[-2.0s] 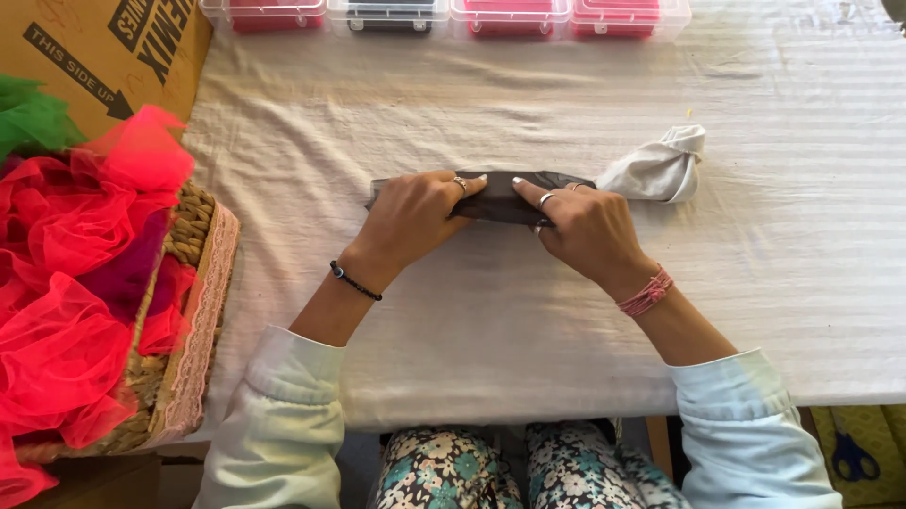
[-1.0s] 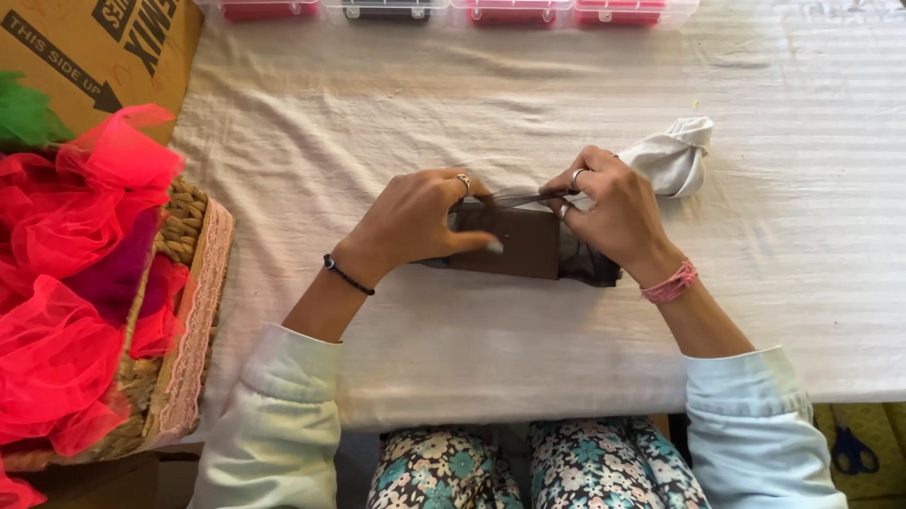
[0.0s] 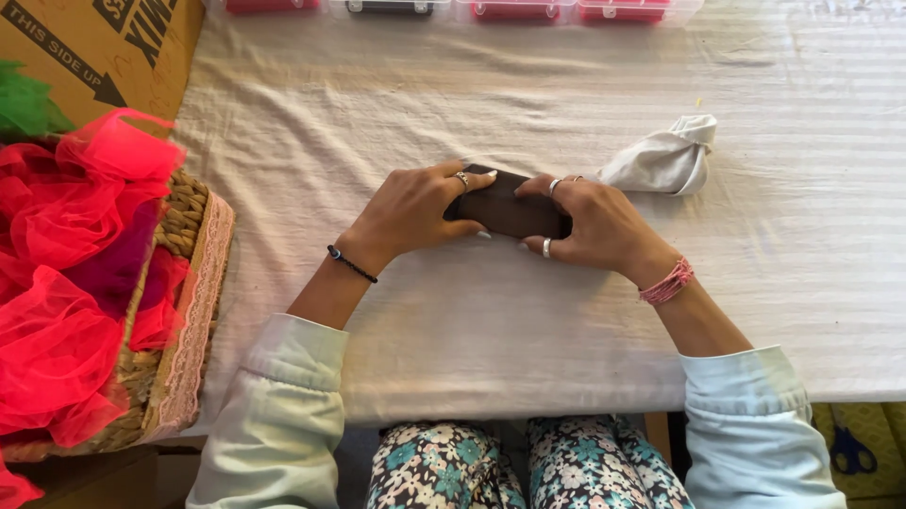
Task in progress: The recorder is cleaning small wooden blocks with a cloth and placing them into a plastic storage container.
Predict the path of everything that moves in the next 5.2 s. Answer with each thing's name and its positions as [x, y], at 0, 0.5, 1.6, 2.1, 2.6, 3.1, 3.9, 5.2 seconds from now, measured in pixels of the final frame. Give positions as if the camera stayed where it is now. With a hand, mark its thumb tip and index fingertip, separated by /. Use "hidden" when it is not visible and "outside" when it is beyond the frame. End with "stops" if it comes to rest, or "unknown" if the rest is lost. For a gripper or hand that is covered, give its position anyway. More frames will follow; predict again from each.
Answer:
block wrapped in dark brown sheer fabric: [510, 205] [504, 193] [558, 131] [509, 177] [486, 190] [495, 196] [505, 193] [487, 174]
left hand: [480, 237]/[487, 175] [482, 204]/[479, 171] [420, 133]/[445, 148] [492, 171]/[499, 171] [426, 148]/[452, 133] [449, 162]/[456, 156] [488, 210]/[490, 164] [461, 184]/[472, 154]
right hand: [531, 248]/[523, 189] [525, 217]/[520, 181] [570, 159]/[588, 132] [517, 215]/[494, 197] [513, 223]/[483, 205] [516, 234]/[482, 207] [533, 229]/[502, 201] [624, 161]/[598, 163]

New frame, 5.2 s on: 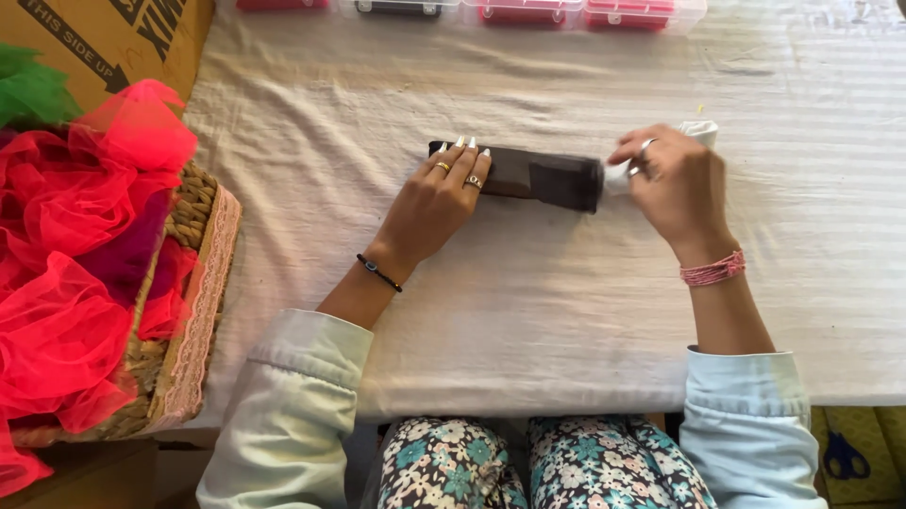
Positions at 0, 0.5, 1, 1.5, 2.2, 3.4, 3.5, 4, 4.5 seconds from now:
block wrapped in dark brown sheer fabric: [495, 173] [496, 172] [500, 172] [526, 197] [526, 204] [518, 205] [518, 202] [523, 195] [558, 158]
left hand: [469, 182]/[481, 152] [471, 184]/[483, 154] [472, 185]/[486, 154] [512, 213]/[530, 180] [507, 229]/[532, 159] [509, 221]/[476, 106] [490, 194]/[467, 103] [497, 209]/[508, 165] [505, 186]/[475, 121]
right hand: [632, 163]/[606, 163] [561, 204]/[550, 180] [566, 188]/[564, 168] [576, 179]/[578, 168] [535, 209]/[530, 190] [528, 242]/[516, 201] [524, 241]/[516, 199] [528, 223]/[525, 170] [566, 158]/[565, 121]

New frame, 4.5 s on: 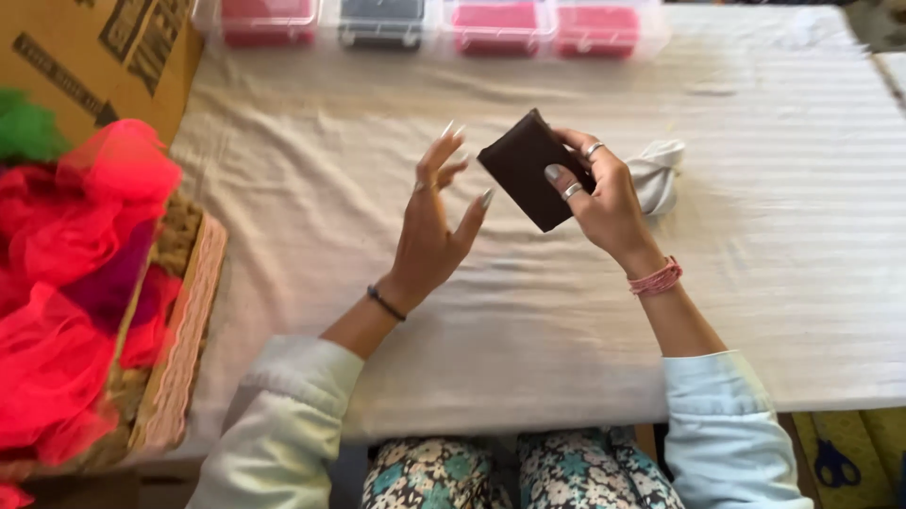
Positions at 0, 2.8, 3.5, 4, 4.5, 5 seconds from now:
white cleaning cloth: [657, 175] [614, 147] [630, 130] [504, 106] [541, 120] [495, 221]
clear plastic container with hinged lid: hidden hidden [420, 74] [498, 144] [509, 163] [534, 137]
left hand: [488, 198]/[456, 137] outside [363, 83]/[413, 63] [449, 161]/[494, 144] [467, 166]/[512, 159] [487, 181]/[500, 111]
right hand: [546, 170]/[544, 135] [613, 151]/[623, 142] [634, 140]/[630, 135] [490, 201]/[476, 174] [505, 189]/[483, 165] [508, 219]/[502, 219]

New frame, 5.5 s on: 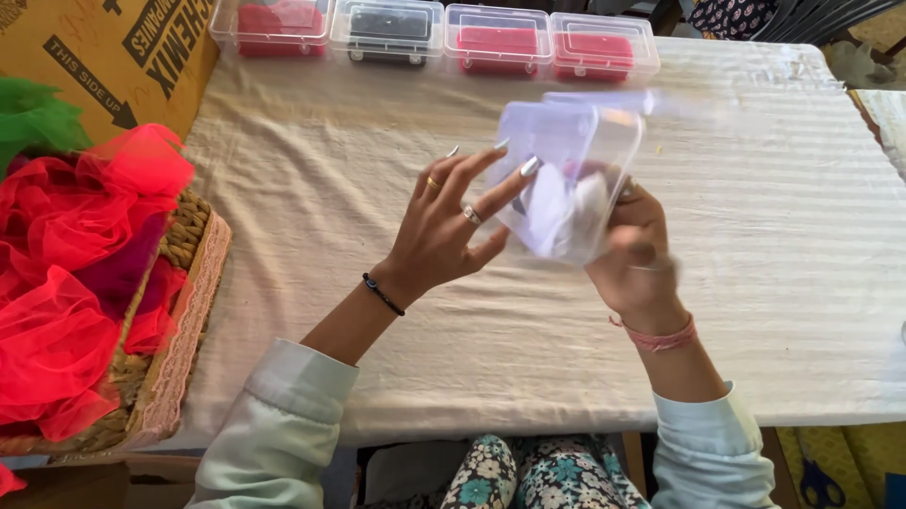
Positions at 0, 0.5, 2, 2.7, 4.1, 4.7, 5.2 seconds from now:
white cleaning cloth: [566, 212] [568, 272] [566, 135] [498, 174] [554, 164] [536, 273] [543, 250]
clear plastic container with hinged lid: [563, 178] [526, 231] [517, 202] [514, 202] [510, 213] [489, 181] [500, 204]
left hand: [513, 233]/[523, 179] [436, 158]/[494, 176] [423, 169]/[474, 154] [429, 176]/[464, 165] [462, 182]/[502, 152] [529, 254]/[518, 158] [442, 171]/[407, 143]
right hand: [654, 233]/[588, 172] [627, 247]/[609, 262] [545, 207]/[539, 168] [507, 247]/[485, 212] [555, 231]/[535, 199] [539, 241]/[522, 192] [583, 185]/[534, 186]

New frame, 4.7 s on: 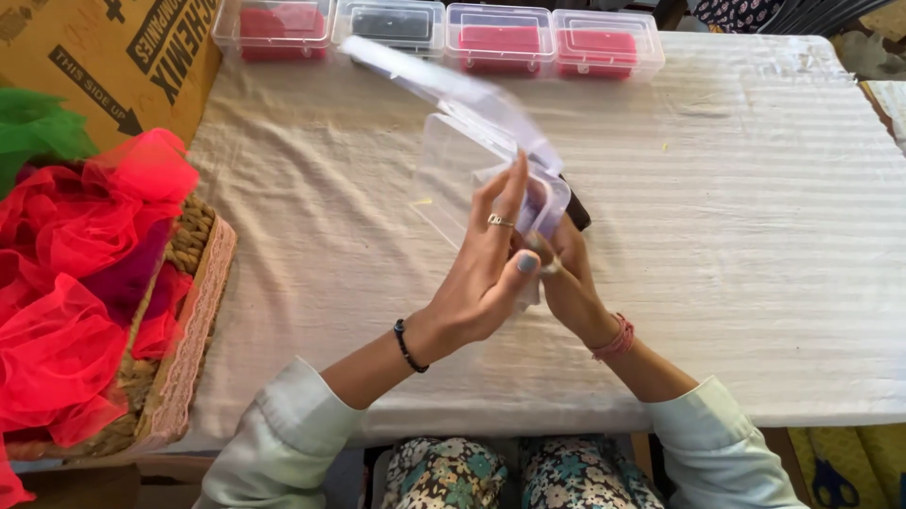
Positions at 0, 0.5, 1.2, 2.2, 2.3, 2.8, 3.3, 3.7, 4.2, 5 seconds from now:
block wrapped in dark brown sheer fabric: [566, 202] [566, 202] [566, 202] [566, 202] [566, 202] [566, 202] [566, 202] [566, 202] [566, 202] [525, 198]
white cleaning cloth: [534, 269] [490, 265] [501, 147] [452, 233] [427, 218] [425, 219] [425, 212] [465, 215] [664, 175] [638, 201]
clear plastic container with hinged lid: [484, 177] [497, 200] [529, 242] [524, 233] [526, 222] [522, 223] [532, 205] [519, 202] [436, 150] [428, 183]
left hand: [525, 249]/[514, 154] [438, 168]/[403, 141] [473, 189]/[502, 208] [454, 184]/[488, 196] [448, 177]/[486, 187] [445, 172]/[480, 189] [470, 188]/[491, 185] [450, 169]/[470, 171] [341, 128]/[381, 135] [347, 139]/[383, 153]
right hand: [536, 237]/[519, 188] [579, 180]/[531, 181] [570, 192]/[556, 175] [483, 272]/[461, 263] [488, 251]/[467, 235] [481, 254]/[465, 239] [518, 218]/[520, 216] [510, 263]/[499, 260] [676, 161]/[675, 157] [531, 174]/[549, 172]

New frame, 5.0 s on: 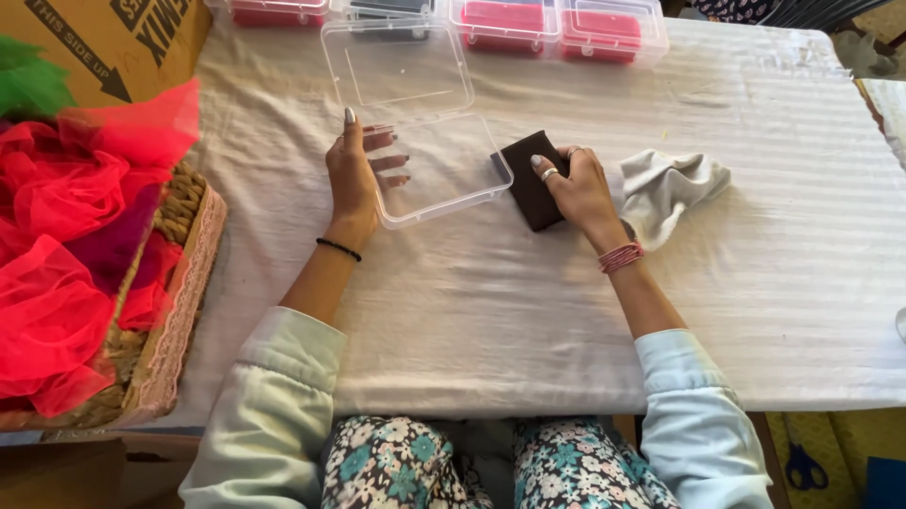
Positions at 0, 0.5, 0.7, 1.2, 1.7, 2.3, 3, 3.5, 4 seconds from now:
block wrapped in dark brown sheer fabric: [535, 181] [591, 164] [550, 216] [497, 244] [500, 227] stops
clear plastic container with hinged lid: [430, 163] [457, 178] [515, 236] [513, 236] [514, 226] [500, 210] [499, 208] [505, 219] [509, 224]
left hand: [348, 112]/[384, 130] [383, 123]/[415, 141] [453, 158]/[478, 181] [461, 164]/[480, 186] [460, 160]/[475, 144] [458, 161]/[447, 136] [465, 169]/[468, 148] [482, 184]/[475, 143] [501, 265]/[511, 170]
right hand: [537, 158]/[554, 156] [596, 154]/[598, 131] [557, 207]/[549, 170] [495, 246]/[493, 210] [620, 136]/[607, 122] [531, 215]/[549, 200] [521, 279]/[521, 190] [511, 289]/[504, 188] [540, 289]/[510, 187]

